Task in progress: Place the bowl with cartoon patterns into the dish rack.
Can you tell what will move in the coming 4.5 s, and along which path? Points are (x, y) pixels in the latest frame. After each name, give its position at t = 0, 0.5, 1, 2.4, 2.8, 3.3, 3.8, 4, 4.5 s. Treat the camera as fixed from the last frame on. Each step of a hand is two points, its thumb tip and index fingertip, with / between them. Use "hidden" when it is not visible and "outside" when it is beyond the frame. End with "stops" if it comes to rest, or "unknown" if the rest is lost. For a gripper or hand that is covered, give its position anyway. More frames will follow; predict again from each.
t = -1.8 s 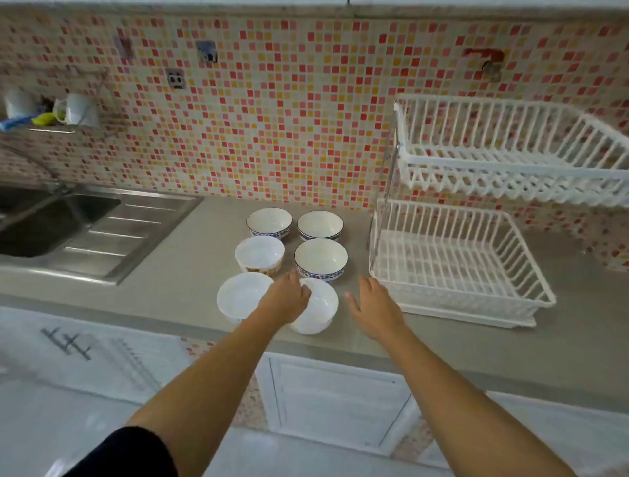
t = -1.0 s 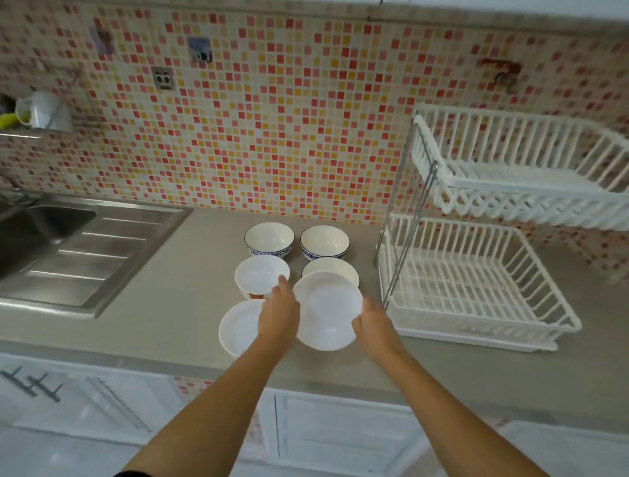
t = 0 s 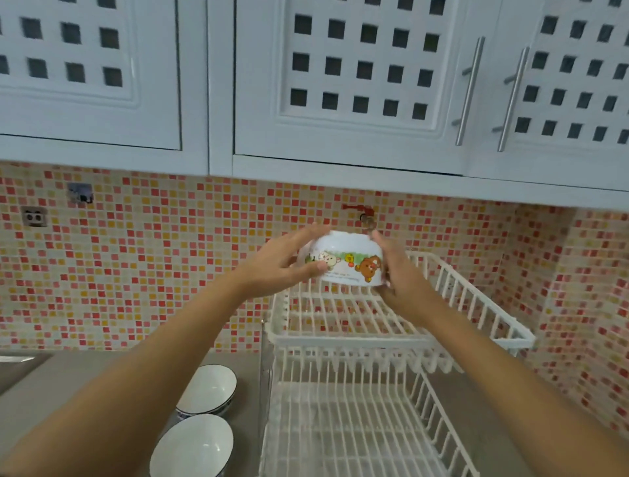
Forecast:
white cartoon-patterned bowl: (346, 259) (340, 280) (337, 296) hidden hidden (328, 309) stops
white cartoon-patterned bowl: hidden hidden hidden outside outside (69, 297) (292, 243) (334, 259) (342, 286)
left hand: (330, 262)/(336, 224) (326, 294)/(329, 264) (320, 311)/(322, 281) outside outside (91, 313)/(102, 291) (283, 259)/(300, 196) (318, 282)/(331, 228) (322, 310)/(329, 268)
right hand: (365, 284)/(373, 231) (348, 302)/(343, 263) (347, 319)/(342, 280) outside outside (120, 288)/(155, 276) (306, 278)/(305, 211) (346, 289)/(337, 229) (359, 303)/(347, 262)

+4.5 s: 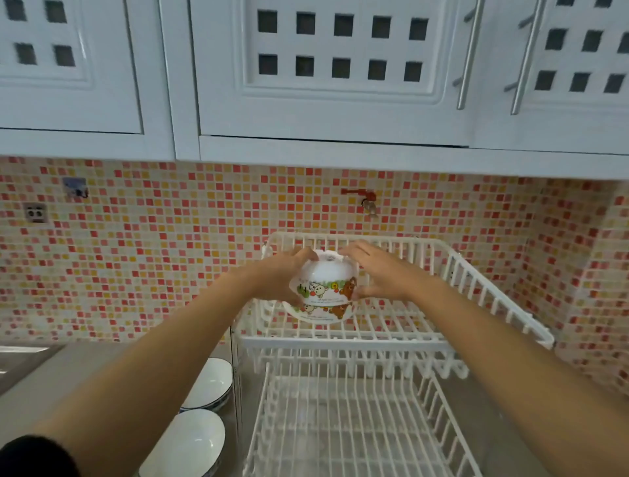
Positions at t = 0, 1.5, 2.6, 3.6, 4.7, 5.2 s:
white cartoon-patterned bowl: (323, 279) hidden (298, 289) stops
white cartoon-patterned bowl: hidden (115, 454) (197, 184) (329, 261) (320, 285) (318, 288)
left hand: (305, 306)/(315, 259) (49, 446)/(33, 456) (120, 205)/(141, 208) (308, 292)/(314, 249) (293, 311)/(304, 262) (133, 293)/(140, 268)
right hand: (348, 297)/(336, 251) (73, 467)/(113, 464) (159, 195)/(191, 189) (337, 318)/(333, 243) (322, 312)/(334, 236) (146, 301)/(187, 261)

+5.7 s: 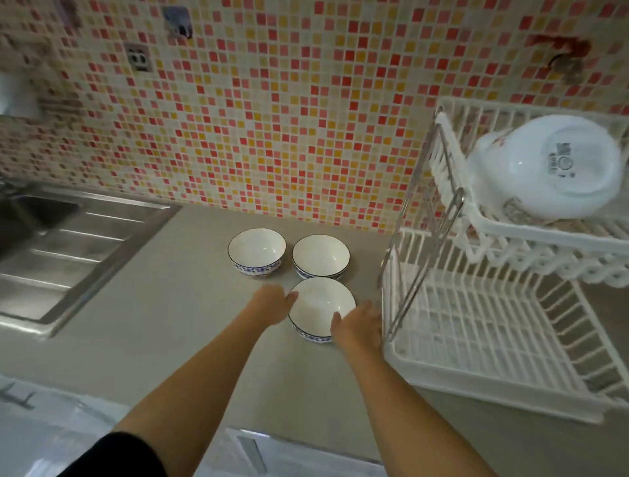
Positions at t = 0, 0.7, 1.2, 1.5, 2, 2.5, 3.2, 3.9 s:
blue-patterned bowl: (321, 309) (306, 279) (333, 117) (541, 25) outside outside outside outside
left hand: (293, 290)/(278, 297) (271, 283)/(266, 277) (266, 135)/(262, 106) (484, 3)/(452, 14) outside outside outside outside
right hand: (338, 310)/(366, 306) (326, 299)/(332, 300) (389, 155)/(375, 172) outside/(591, 120) outside outside outside outside

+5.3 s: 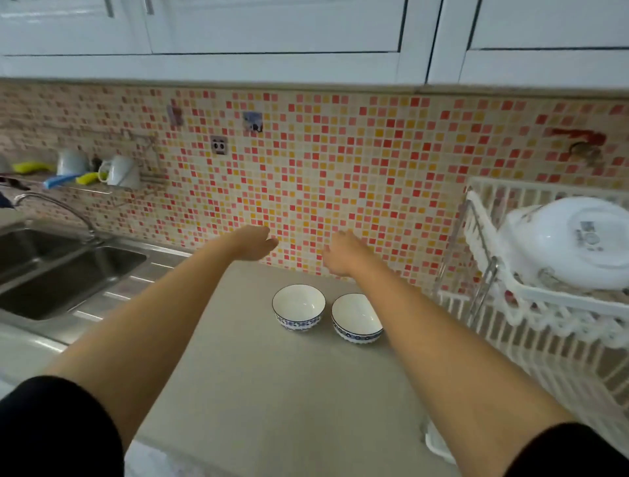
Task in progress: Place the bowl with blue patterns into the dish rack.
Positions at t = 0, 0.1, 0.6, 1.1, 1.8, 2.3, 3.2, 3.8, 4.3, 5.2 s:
blue-patterned bowl: (299, 307) (299, 307) (297, 304) (288, 297) (305, 233) (595, 131) outside outside outside outside
left hand: (274, 241)/(264, 232) (265, 258)/(256, 251) (278, 301)/(267, 311) (264, 305)/(268, 306) (277, 219)/(286, 221) (529, 131)/(524, 107) outside outside outside (409, 178)/(387, 175)
right hand: (323, 252)/(336, 247) (311, 277)/(328, 278) (304, 307)/(303, 321) (304, 311)/(305, 314) (343, 230)/(347, 194) outside outside outside outside (441, 186)/(446, 161)

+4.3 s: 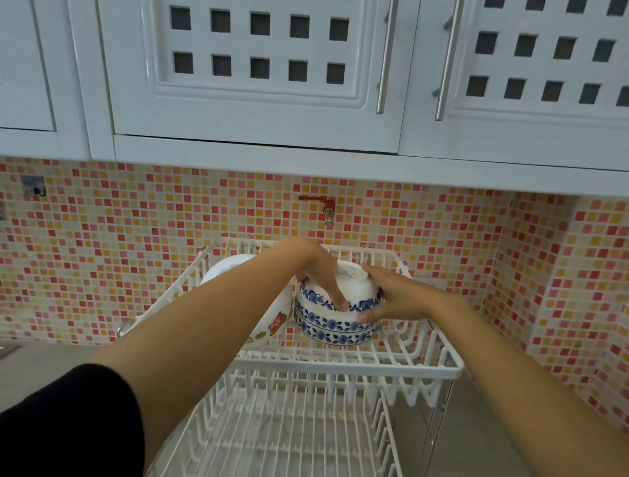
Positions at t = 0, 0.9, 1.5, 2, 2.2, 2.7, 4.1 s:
blue-patterned bowl: (156, 397) (156, 397) (156, 397) (156, 398) (148, 389) (90, 338) (355, 277)
left hand: (350, 309)/(334, 276) (82, 245)/(85, 241) (64, 366)/(62, 362) (109, 403)/(113, 410) (97, 400)/(107, 399) (36, 315)/(57, 308) (345, 327)/(344, 254)
right hand: (354, 319)/(357, 260) (98, 252)/(130, 227) (117, 364)/(154, 356) (152, 413)/(160, 423) (143, 402)/(155, 405) (102, 327)/(119, 307) (370, 326)/(386, 235)

